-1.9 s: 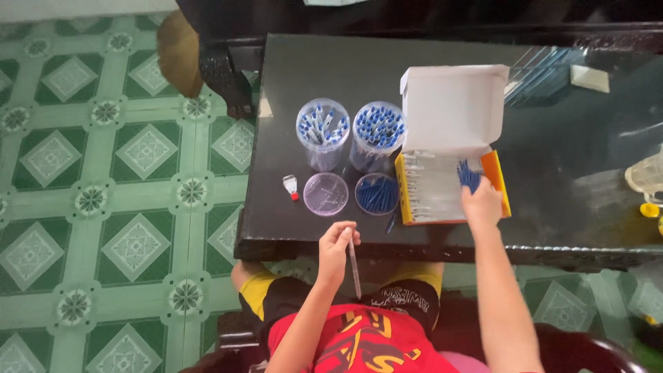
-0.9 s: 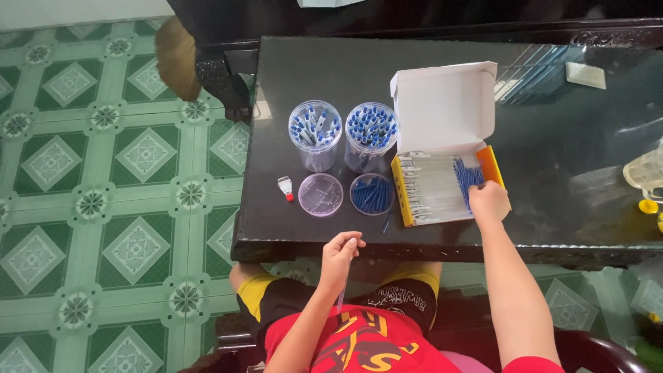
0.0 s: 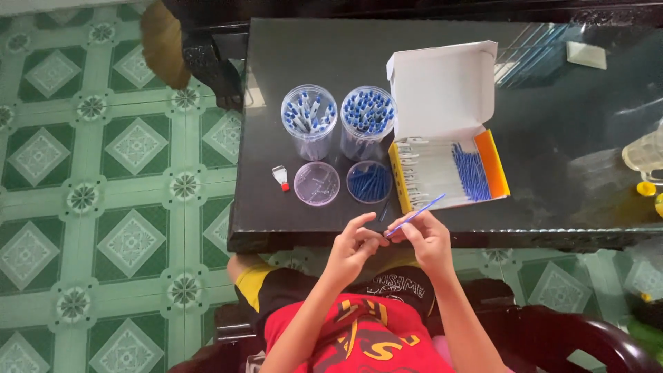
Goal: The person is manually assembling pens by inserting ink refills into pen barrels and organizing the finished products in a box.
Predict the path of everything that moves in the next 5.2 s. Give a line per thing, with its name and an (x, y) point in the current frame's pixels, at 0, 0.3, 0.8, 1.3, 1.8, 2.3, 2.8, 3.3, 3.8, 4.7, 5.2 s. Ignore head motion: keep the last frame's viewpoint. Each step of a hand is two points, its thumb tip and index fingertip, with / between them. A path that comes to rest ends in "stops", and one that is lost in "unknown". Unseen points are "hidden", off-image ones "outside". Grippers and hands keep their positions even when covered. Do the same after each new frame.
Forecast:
clear pen barrel with white clip: (368, 246) (364, 242) (334, 265) (330, 263) (332, 261) (344, 245) (344, 243) (347, 243) (363, 252) (365, 251) hidden
thin blue ink refill: (416, 213) (403, 217) (352, 202) (341, 202) (353, 203) (374, 212) (374, 212) (375, 214) (395, 228) hidden hidden
blue pen plunger: hidden hidden hidden hidden (379, 196) (407, 181) (409, 176) (408, 183) (430, 205) (407, 205) hidden
left hand: (377, 243)/(377, 216) (378, 241)/(380, 216) (342, 229)/(346, 218) (333, 226)/(337, 216) (342, 226)/(346, 215) (357, 234)/(364, 224) (355, 233)/(363, 225) (357, 234)/(364, 227) (374, 243)/(382, 236) (373, 243)/(380, 234) (368, 253)/(356, 202)
right hand: (404, 224)/(400, 222) (385, 231)/(383, 229) (374, 184)/(367, 176) (361, 182)/(363, 178) (380, 191)/(367, 189) (404, 185)/(394, 176) (409, 180)/(399, 170) (408, 185)/(402, 174) (430, 206)/(427, 195) (404, 208)/(423, 183) (364, 242)/(359, 235)

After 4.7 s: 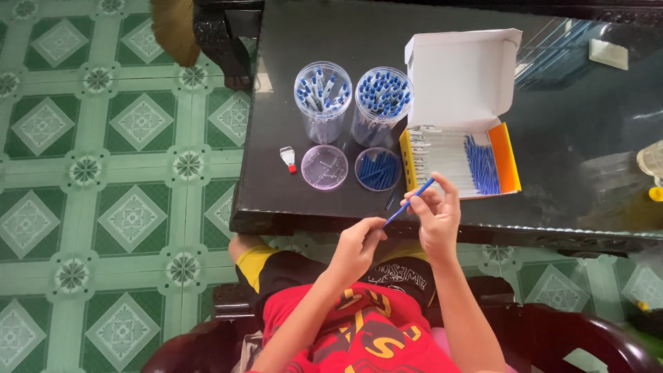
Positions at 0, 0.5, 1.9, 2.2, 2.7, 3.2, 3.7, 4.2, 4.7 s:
clear pen barrel with white clip: (370, 238) hidden (368, 239) (366, 249) (378, 262) (386, 268) (390, 270) (389, 272) (390, 277)
blue pen plunger: (416, 195) hidden (361, 213) (353, 215) (359, 218) (367, 223) hidden hidden hidden
left hand: (379, 231)/(387, 223) (375, 238)/(365, 188) (360, 209)/(366, 206) (346, 201)/(350, 204) (359, 215)/(364, 220) (360, 211)/(369, 214) (372, 213)/(369, 223) (378, 218)/(362, 228) (373, 225)/(364, 233)
right hand: (413, 197)/(434, 173) (370, 228)/(366, 221) (374, 244)/(358, 233) (371, 253)/(353, 246) (382, 258)/(359, 252) (392, 263)/(366, 258) (395, 261)/(369, 255) (393, 265)/(367, 261) (395, 268)/(368, 264)

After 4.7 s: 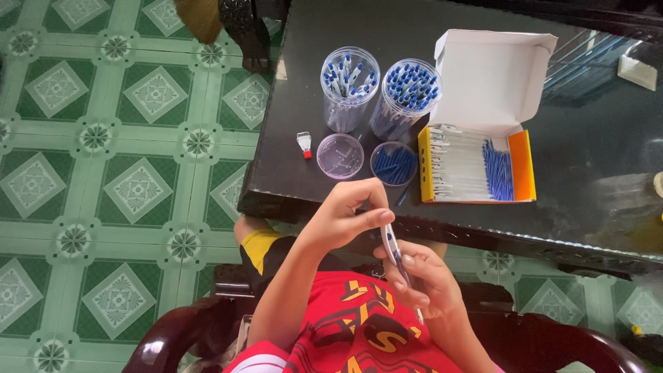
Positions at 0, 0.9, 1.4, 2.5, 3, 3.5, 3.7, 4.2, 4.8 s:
clear pen barrel with white clip: (401, 267) (400, 270) (397, 272) (337, 40) (340, 81) hidden hidden hidden hidden
clear pen barrel with white clip: hidden hidden hidden hidden hidden hidden (452, 174) (446, 180) (398, 205)
left hand: (392, 213)/(381, 220) (379, 214)/(392, 224) (373, 214)/(387, 226) outside (336, 75)/(344, 66) (340, 162)/(337, 147) (339, 162)/(339, 151) (336, 161)/(337, 152) (376, 194)/(381, 192)
right hand: (405, 260)/(377, 253) (405, 264)/(379, 261) (404, 266)/(377, 265) (399, 236)/(400, 222) (470, 175)/(472, 163) (451, 186)/(456, 180) (462, 183)/(470, 179) (446, 188)/(447, 183) (396, 213)/(390, 191)

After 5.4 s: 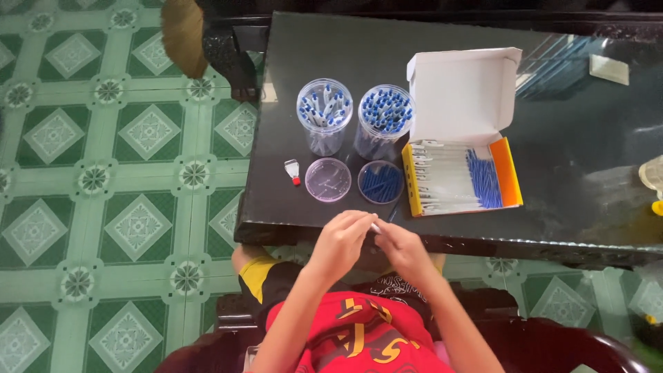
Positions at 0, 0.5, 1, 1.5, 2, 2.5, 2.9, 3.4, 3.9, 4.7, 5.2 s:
clear pen barrel with white clip: (377, 229) (370, 249) (375, 254) (371, 256) (376, 246) (380, 254) (378, 259) (382, 266) (376, 258) (392, 272) (365, 252)
thin blue ink refill: hidden hidden hidden (506, 162) (422, 235) (435, 235) (430, 241) (436, 251) (425, 259) (406, 271) (393, 240)
left hand: (368, 223)/(376, 219) (365, 225)/(369, 213) (375, 231)/(378, 220) (374, 234)/(378, 223) (385, 240)/(392, 231) (390, 245)/(400, 242) (394, 254)/(402, 249) (398, 263)/(406, 260) (390, 255)/(396, 250) (400, 272)/(409, 268) (375, 249)/(379, 246)
right hand: (374, 236)/(368, 219) (486, 175)/(491, 166) (479, 184)/(488, 185) (503, 174)/(507, 176) (423, 241)/(420, 233) (455, 218)/(431, 236) (435, 223)/(419, 245) (450, 233)/(428, 254) (432, 242)/(438, 246) (412, 275)/(415, 282) (410, 229)/(410, 243)

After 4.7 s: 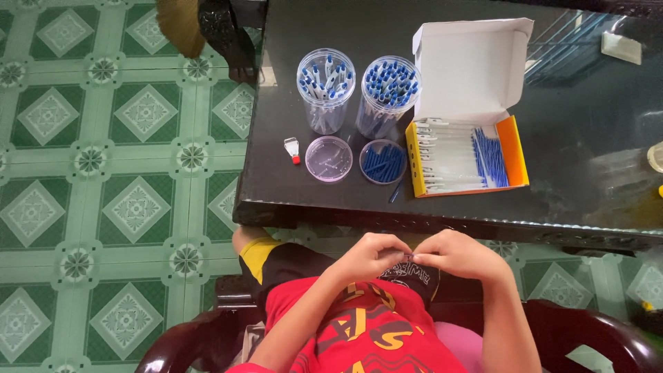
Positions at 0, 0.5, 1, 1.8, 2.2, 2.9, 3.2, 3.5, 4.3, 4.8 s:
clear pen barrel with white clip: (394, 255) (367, 235) (358, 227) (344, 244) (342, 247) (343, 244) (335, 245) (337, 242) (347, 219) (355, 232)
thin blue ink refill: (408, 255) (396, 223) (371, 213) (392, 217) (391, 221) hidden hidden hidden hidden hidden
blue pen plunger: (395, 194) (395, 194) (404, 198) (418, 206) (422, 208) (404, 225) (400, 232) (390, 232) (344, 189) hidden
left hand: (403, 255)/(411, 251) (377, 233)/(381, 230) (365, 222)/(371, 221) (381, 227)/(389, 220) (381, 228)/(390, 221) (381, 232)/(392, 225) (378, 239)/(386, 233) (381, 242)/(386, 211) (346, 197)/(352, 184) (349, 187)/(358, 193)
right hand: (415, 258)/(417, 266) (413, 212)/(413, 227) (392, 194)/(401, 192) (408, 209)/(405, 204) (414, 213)/(411, 210) (406, 230)/(393, 218) (402, 236)/(386, 228) (401, 229)/(382, 203) (346, 255)/(346, 239) (363, 250)/(356, 246)

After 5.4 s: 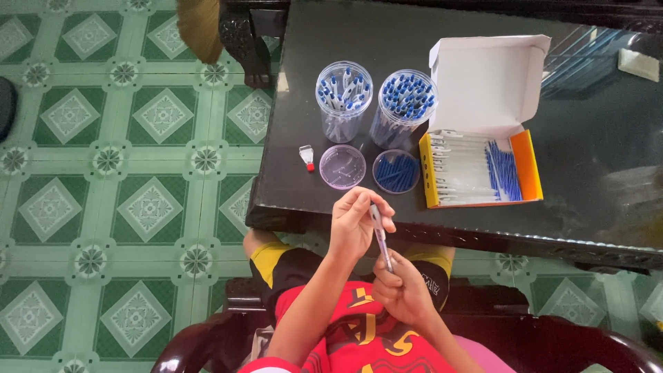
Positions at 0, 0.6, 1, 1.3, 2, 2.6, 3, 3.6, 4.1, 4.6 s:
clear pen barrel with white clip: (381, 239) (395, 258) (406, 271) (400, 274) (420, 277) (427, 306) (427, 314) (428, 319) (429, 308) (343, 73)
left hand: (368, 195)/(379, 204) (378, 213)/(397, 213) (389, 233)/(388, 220) (392, 230)/(376, 238) (367, 253)/(363, 251) (366, 301)/(369, 296) (365, 309)/(370, 309) (368, 322)/(346, 330) (361, 318)/(369, 306) (310, 53)/(315, 57)
right hand: (384, 259)/(381, 266) (396, 279)/(394, 288) (408, 295)/(407, 301) (408, 282)/(403, 297) (455, 302)/(449, 284) (473, 322)/(463, 300) (475, 330)/(464, 310) (475, 326)/(465, 316) (466, 319)/(457, 301) (455, 232)/(459, 223)

